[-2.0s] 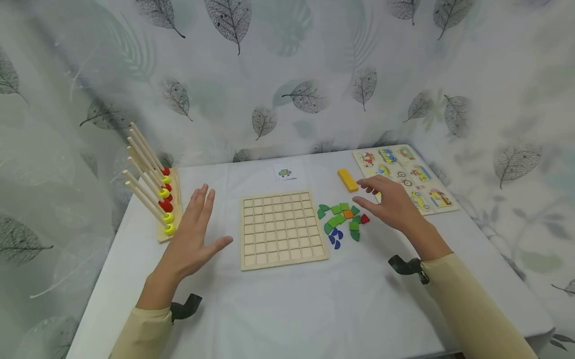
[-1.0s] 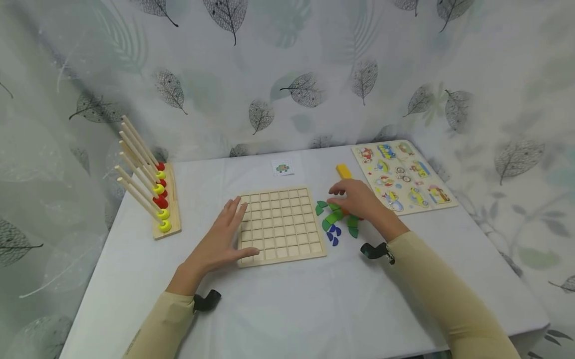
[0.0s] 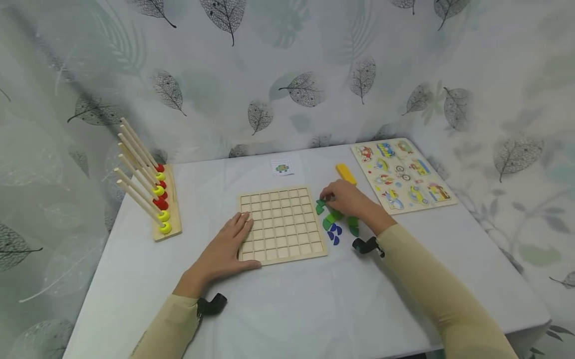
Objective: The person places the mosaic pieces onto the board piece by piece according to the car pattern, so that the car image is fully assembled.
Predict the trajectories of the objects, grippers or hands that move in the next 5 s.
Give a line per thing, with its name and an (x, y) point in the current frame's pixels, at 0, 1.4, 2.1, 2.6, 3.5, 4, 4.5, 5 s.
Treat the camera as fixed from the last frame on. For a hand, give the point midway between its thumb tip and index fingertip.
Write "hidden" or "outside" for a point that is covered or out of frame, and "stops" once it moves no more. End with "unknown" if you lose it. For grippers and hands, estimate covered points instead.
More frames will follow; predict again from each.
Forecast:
dark green quarter-circle tile: (321, 202) (319, 200) (308, 198) (298, 199) (278, 204) (270, 208) (267, 213) (266, 214)
right hand: (326, 202) (322, 199) (311, 198) (301, 200) (281, 206) (272, 209) (269, 214) (269, 215)

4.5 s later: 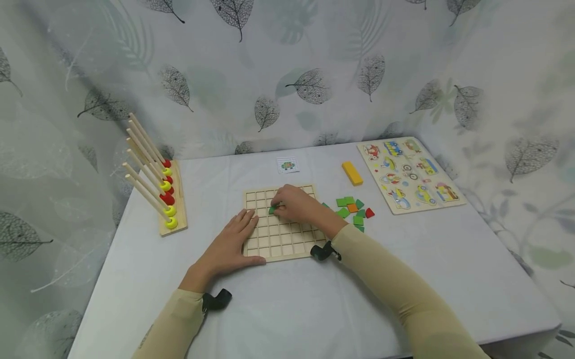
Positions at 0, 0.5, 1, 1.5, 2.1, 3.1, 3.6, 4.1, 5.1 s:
right hand: (274, 211) (274, 212) (274, 212) (283, 206) (315, 192) (346, 196) (343, 202) (341, 202) (337, 200)

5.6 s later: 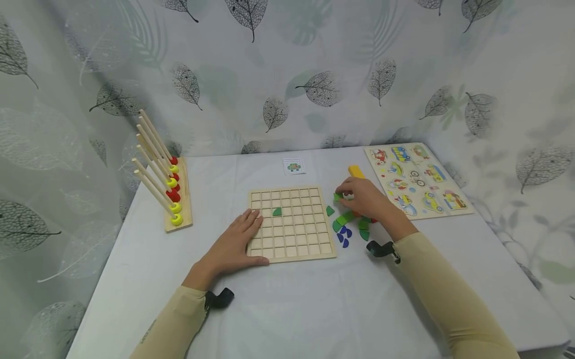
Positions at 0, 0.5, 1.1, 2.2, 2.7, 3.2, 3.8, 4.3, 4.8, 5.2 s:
light green square tile: (338, 197) (331, 195) (321, 195) (297, 199) (290, 203) (286, 210) stops
right hand: (340, 198) (333, 197) (323, 197) (299, 201) (291, 206) (287, 212) (287, 212) (288, 211) (308, 201) (325, 200)

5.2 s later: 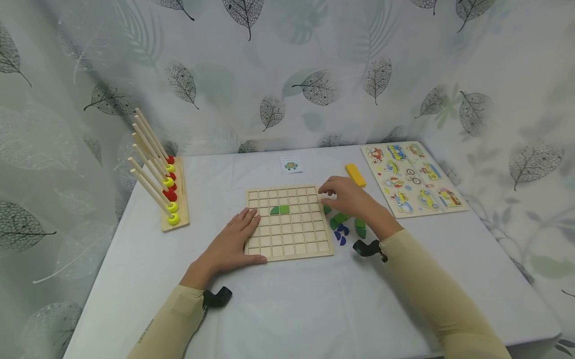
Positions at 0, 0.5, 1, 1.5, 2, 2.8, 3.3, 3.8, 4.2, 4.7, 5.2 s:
dark green quarter-circle tile: (327, 209) (326, 208) (329, 206) (329, 207) (328, 205) (319, 198) (310, 199) (303, 201) (300, 203) (297, 207) (296, 208)
right hand: (322, 199) (329, 207) (330, 209) (331, 208) (330, 207) (322, 200) (313, 201) (305, 204) (302, 206) (299, 209) (299, 210)

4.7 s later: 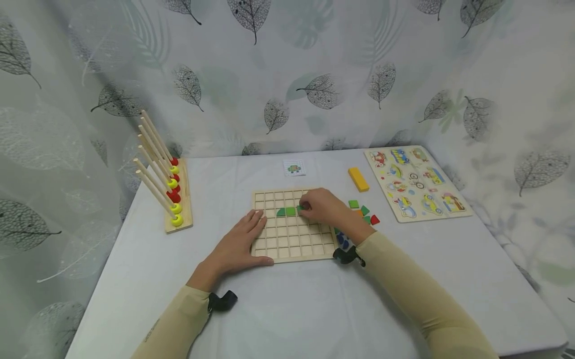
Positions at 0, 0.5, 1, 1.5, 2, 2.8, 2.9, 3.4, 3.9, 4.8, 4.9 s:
right hand: (302, 212) (302, 213) (302, 211) (315, 203) (336, 198) (362, 198) (364, 200) (367, 209) stops

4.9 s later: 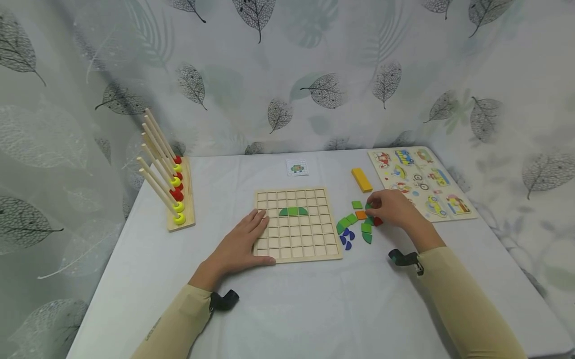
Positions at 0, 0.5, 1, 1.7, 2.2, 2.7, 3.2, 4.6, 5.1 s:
dark green quarter-circle tile: (368, 206) (366, 203) (354, 204) (322, 204) (301, 208) (287, 211) (277, 215) (273, 220) (272, 221)
right hand: (369, 210) (367, 206) (353, 205) (322, 206) (300, 210) (287, 213) (277, 218) (275, 220) (274, 223)

